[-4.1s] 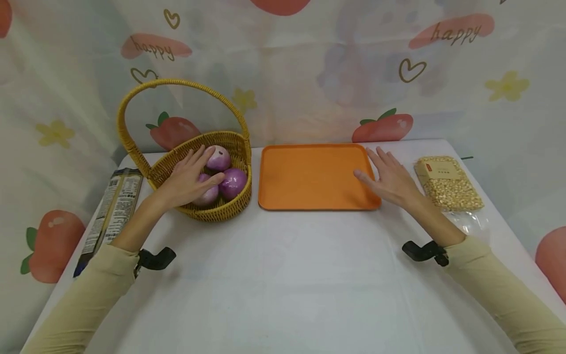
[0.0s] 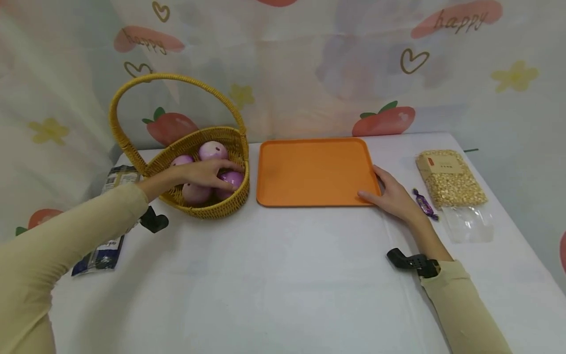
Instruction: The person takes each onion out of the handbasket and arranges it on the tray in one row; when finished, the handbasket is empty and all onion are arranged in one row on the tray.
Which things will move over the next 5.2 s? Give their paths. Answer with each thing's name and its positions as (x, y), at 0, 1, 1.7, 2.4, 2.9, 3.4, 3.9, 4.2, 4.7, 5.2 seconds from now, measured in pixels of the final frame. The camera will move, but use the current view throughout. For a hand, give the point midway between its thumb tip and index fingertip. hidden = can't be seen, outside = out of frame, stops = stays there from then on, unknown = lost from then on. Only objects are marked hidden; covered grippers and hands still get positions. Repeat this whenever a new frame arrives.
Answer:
glossy purple onion: (231, 183) (230, 180) (227, 177) (218, 172) (217, 169) (216, 165) (215, 165) (216, 163) (230, 169) (260, 169)
left hand: (250, 180) (248, 183) (247, 178) (239, 173) (238, 168) (237, 163) (237, 159) (237, 156) (252, 162) (282, 163)

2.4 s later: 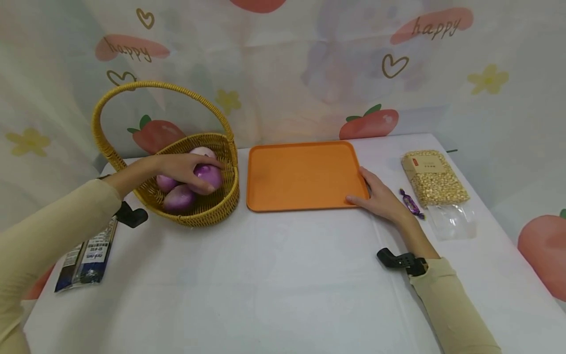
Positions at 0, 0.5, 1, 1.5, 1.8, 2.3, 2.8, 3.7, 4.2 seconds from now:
glossy purple onion: (207, 178) (206, 175) (204, 171) (204, 171) (205, 169) (219, 174) (249, 174) (279, 158) (277, 151)
left hand: (228, 179) (227, 174) (226, 168) (226, 164) (226, 162) (241, 167) (271, 167) (298, 147) (293, 142)

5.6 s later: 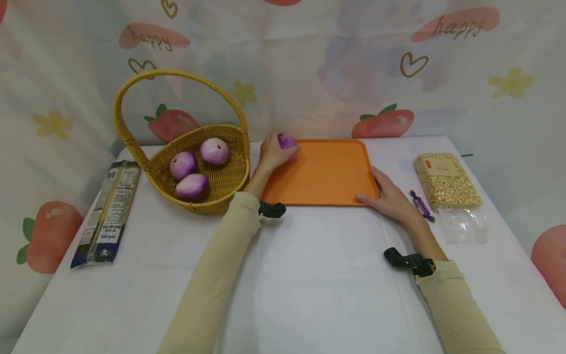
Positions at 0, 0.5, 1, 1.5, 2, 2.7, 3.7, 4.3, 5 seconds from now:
left hand: (301, 141) (307, 129) (316, 149) (311, 173) (268, 191) (212, 179) (208, 179) (216, 187) (218, 192)

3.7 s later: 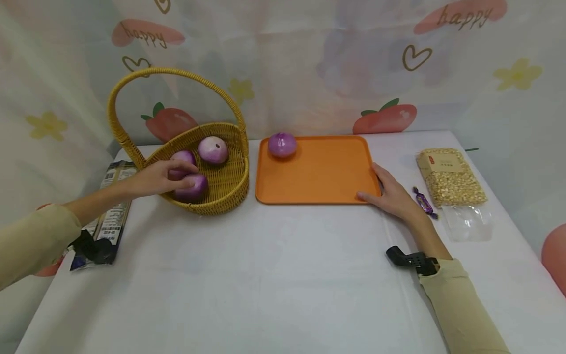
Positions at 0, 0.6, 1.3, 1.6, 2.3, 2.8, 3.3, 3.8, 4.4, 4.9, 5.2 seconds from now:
pale purple and white onion: (191, 187) (193, 188) (197, 191) (199, 192) (197, 186) (192, 177) (200, 173) (207, 173) (233, 171) (261, 171) (279, 170)
left hand: (207, 179) (214, 187) (217, 192) (220, 193) (220, 188) (215, 179) (219, 168) (226, 168) (251, 165) (280, 165) (298, 165)

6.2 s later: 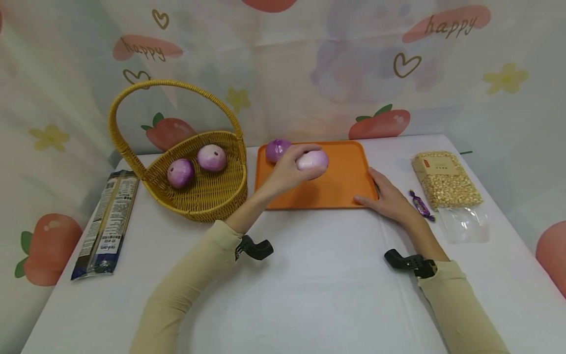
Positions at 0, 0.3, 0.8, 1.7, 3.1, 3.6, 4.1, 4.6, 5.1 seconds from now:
pale purple and white onion: (311, 162) (323, 158) (334, 151) stops
left hand: (333, 159) (344, 155) (354, 148) (352, 141) (355, 146) (355, 136) (360, 140) (370, 160) (361, 192)

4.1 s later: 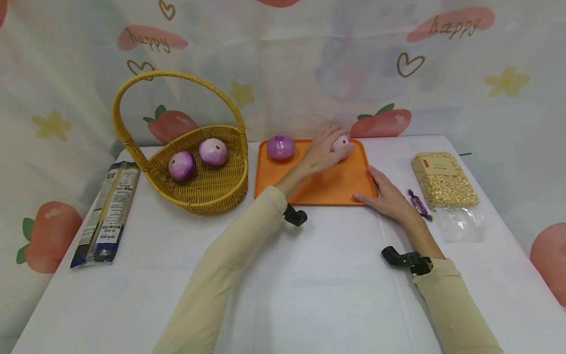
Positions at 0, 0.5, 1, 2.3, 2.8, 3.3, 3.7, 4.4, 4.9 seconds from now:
left hand: (362, 138) (370, 158) (361, 189) (277, 203) (241, 177) (206, 152) (201, 145) (206, 140) (220, 129)

